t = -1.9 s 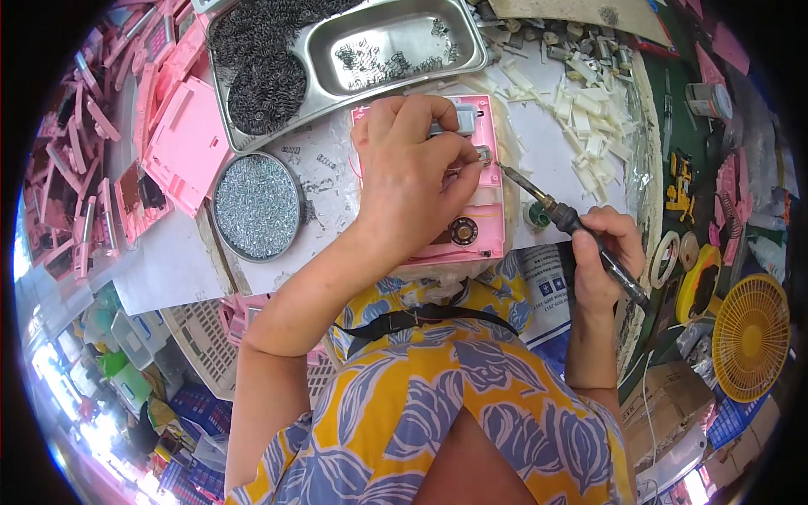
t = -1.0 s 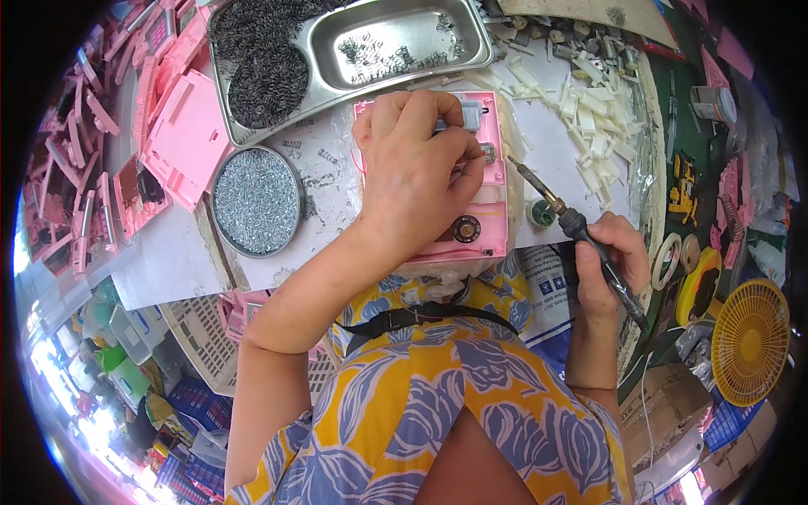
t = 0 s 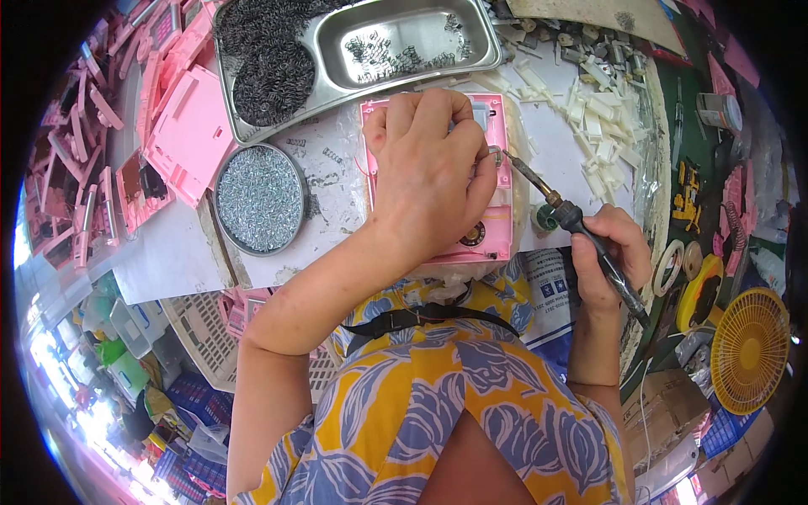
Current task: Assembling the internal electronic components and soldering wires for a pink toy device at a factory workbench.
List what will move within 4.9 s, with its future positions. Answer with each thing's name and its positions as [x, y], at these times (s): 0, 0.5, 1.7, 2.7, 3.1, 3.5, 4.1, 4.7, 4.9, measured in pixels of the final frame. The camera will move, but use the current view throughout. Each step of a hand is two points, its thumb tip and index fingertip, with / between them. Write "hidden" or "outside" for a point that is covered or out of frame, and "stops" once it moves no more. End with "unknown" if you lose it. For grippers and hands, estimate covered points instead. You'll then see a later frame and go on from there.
soldering iron with black handle: [576, 225] [572, 222] [582, 219] [495, 85] [502, 111] [518, 133] [553, 200] [545, 201] [539, 201]
left hand: [482, 161]/[474, 155] [484, 160]/[474, 158] [492, 167]/[476, 152] [449, 156]/[442, 151] [431, 163]/[432, 157] [440, 150]/[427, 146] stops
right hand: [569, 235]/[589, 217] [564, 231]/[584, 215] [571, 230]/[592, 212] [461, 134]/[471, 54] [458, 165]/[474, 79] [479, 186]/[502, 134] [550, 222]/[558, 188] [536, 217]/[545, 187] [532, 219]/[540, 191]

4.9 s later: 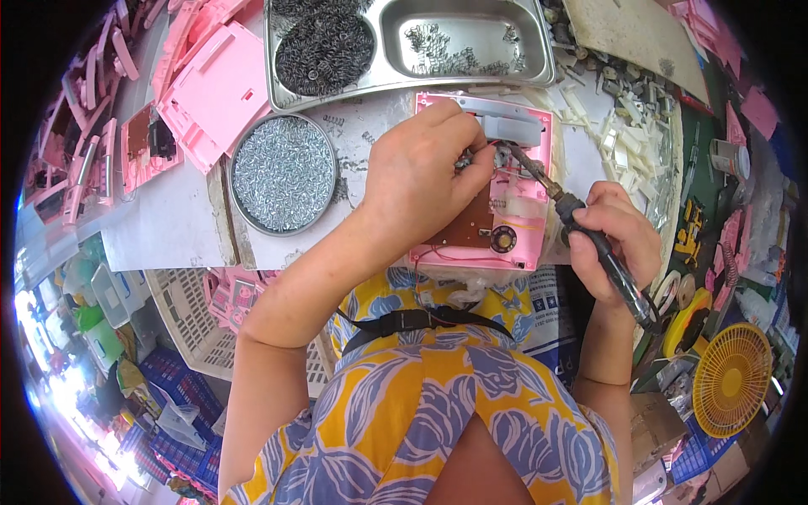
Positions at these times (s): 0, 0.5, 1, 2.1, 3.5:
soldering iron with black handle: [578, 220] [598, 223] [589, 204] [585, 199] [646, 247]
left hand: [483, 152]/[471, 150] [484, 151]/[472, 149] [479, 150]/[471, 148] [480, 148]/[471, 147] [470, 171]/[458, 152]
right hand: [569, 235]/[582, 211] [595, 241]/[608, 216] [586, 213]/[588, 190] [577, 209]/[582, 190] [647, 267]/[660, 244]

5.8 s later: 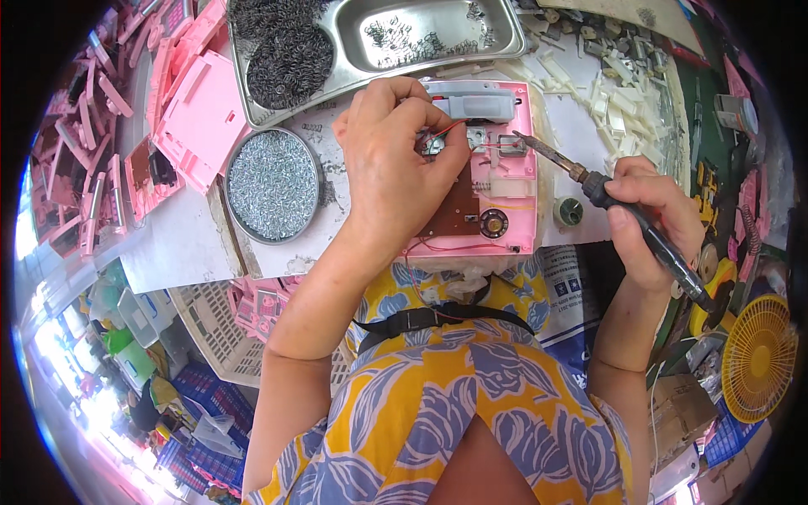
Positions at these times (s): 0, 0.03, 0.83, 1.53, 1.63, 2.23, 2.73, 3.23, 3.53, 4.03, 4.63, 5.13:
soldering iron with black handle: [609, 198] [610, 199] [645, 206] [619, 160] [575, 159] [628, 251] [598, 273] [594, 275] [625, 282] [614, 277] [599, 274] [595, 270]
left hand: [454, 135]/[442, 129] [455, 136]/[443, 128] [488, 206]/[486, 176] [484, 206]/[485, 196] [489, 203]/[488, 194] [492, 212]/[503, 203] [487, 217]/[504, 202] [485, 219]/[504, 201] [491, 216]/[499, 207] [481, 223]/[495, 216] [479, 228]/[492, 217] [479, 230]/[482, 225]
right hand: [609, 215]/[612, 184] [610, 215]/[613, 184] [649, 227]/[657, 196] [589, 205]/[618, 153] [544, 205]/[566, 151] [609, 267]/[632, 239] [586, 279]/[596, 261] [583, 283]/[595, 266] [621, 292]/[633, 273] [610, 287]/[622, 266] [586, 284]/[595, 264] [581, 281]/[590, 261]

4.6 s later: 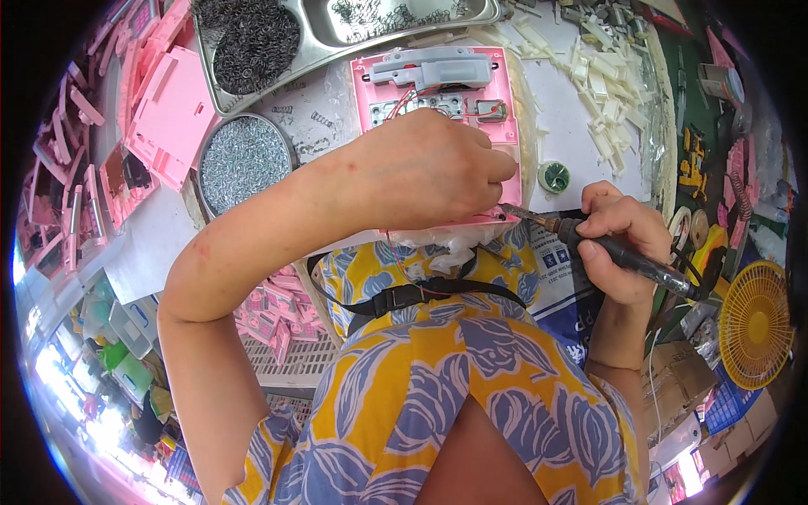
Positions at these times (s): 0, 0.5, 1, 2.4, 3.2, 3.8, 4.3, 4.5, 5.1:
soldering iron with black handle: [591, 240] [587, 235] [693, 279] hidden hidden hidden hidden hidden hidden
left hand: [461, 199]/[474, 186] [462, 201]/[464, 195] [450, 200]/[454, 191] [468, 140]/[495, 115] [437, 135]/[476, 110] [430, 142]/[469, 111] [410, 190]/[447, 122] [409, 191]/[447, 129] [427, 203]/[475, 135]
right hand: [578, 251]/[586, 229] [572, 247]/[580, 227] [700, 282]/[705, 266] [500, 199]/[509, 165] [509, 114]/[522, 118] [506, 110]/[519, 108] [681, 54]/[678, 54] [759, 141]/[764, 146] unknown

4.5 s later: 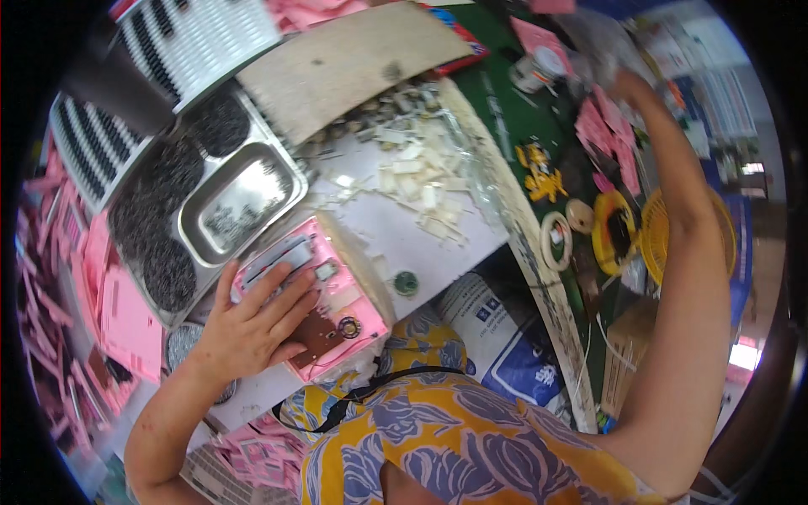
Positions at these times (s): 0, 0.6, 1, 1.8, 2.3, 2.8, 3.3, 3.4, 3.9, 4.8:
pink plastic back cover: hidden [636, 103] [589, 52] [303, 286] [308, 298] [308, 299] [302, 304] stops
gray electric screwdriver: [116, 86] hidden hidden hidden hidden hidden hidden [160, 126] [141, 351] [237, 429]
left hand: [307, 342]/[311, 290] [319, 348]/[330, 286] [314, 345]/[325, 287] [298, 323]/[239, 271] [301, 329]/[246, 285] [299, 342]/[262, 311] [211, 354]/[204, 356] [203, 349]/[199, 354] [234, 349]/[227, 358] [220, 347]/[208, 344]
right hand: [607, 88]/[614, 88] [645, 80]/[644, 75] [642, 81]/[627, 51] [371, 301]/[363, 241] [366, 309]/[347, 258] [356, 319]/[329, 273] [205, 71]/[225, 2] [145, 68]/[158, 11] [178, 335]/[123, 231] [262, 401]/[226, 336]

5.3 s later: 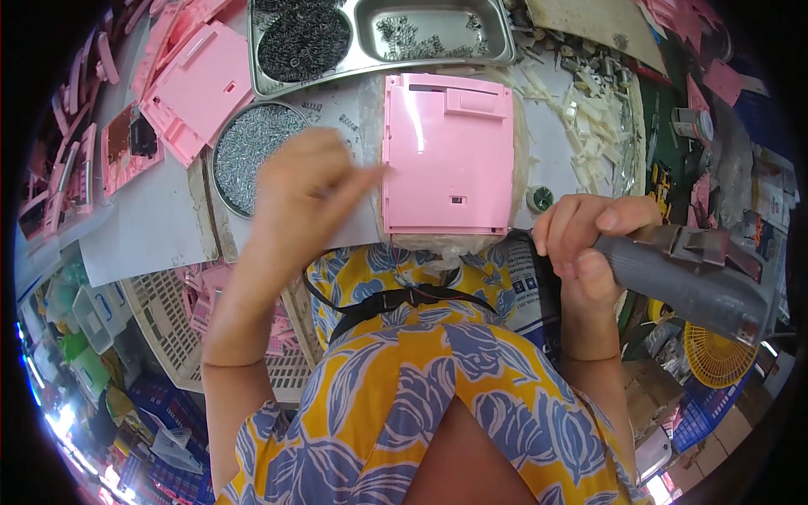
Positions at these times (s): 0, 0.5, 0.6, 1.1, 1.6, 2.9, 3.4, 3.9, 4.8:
gray electric screwdriver: [663, 278] [650, 289] [686, 307] [692, 246] [657, 173] [642, 66] [664, 63] [543, 64] outside
left hand: [372, 172]/[338, 184] [480, 233]/[482, 221] [488, 238]/[494, 226] [413, 166]/[409, 147] [265, 138]/[255, 145] [279, 160]/[270, 155] [281, 134]/[269, 139] [409, 188]/[406, 173] [274, 147]/[265, 156]
right hand: [571, 267]/[608, 212] [551, 282]/[588, 249] [597, 305]/[644, 252] [625, 228]/[664, 174] [565, 153]/[588, 118] [560, 46]/[578, 24] [625, 52]/outside [503, 183]/[514, 22] [376, 25]/[390, 3]

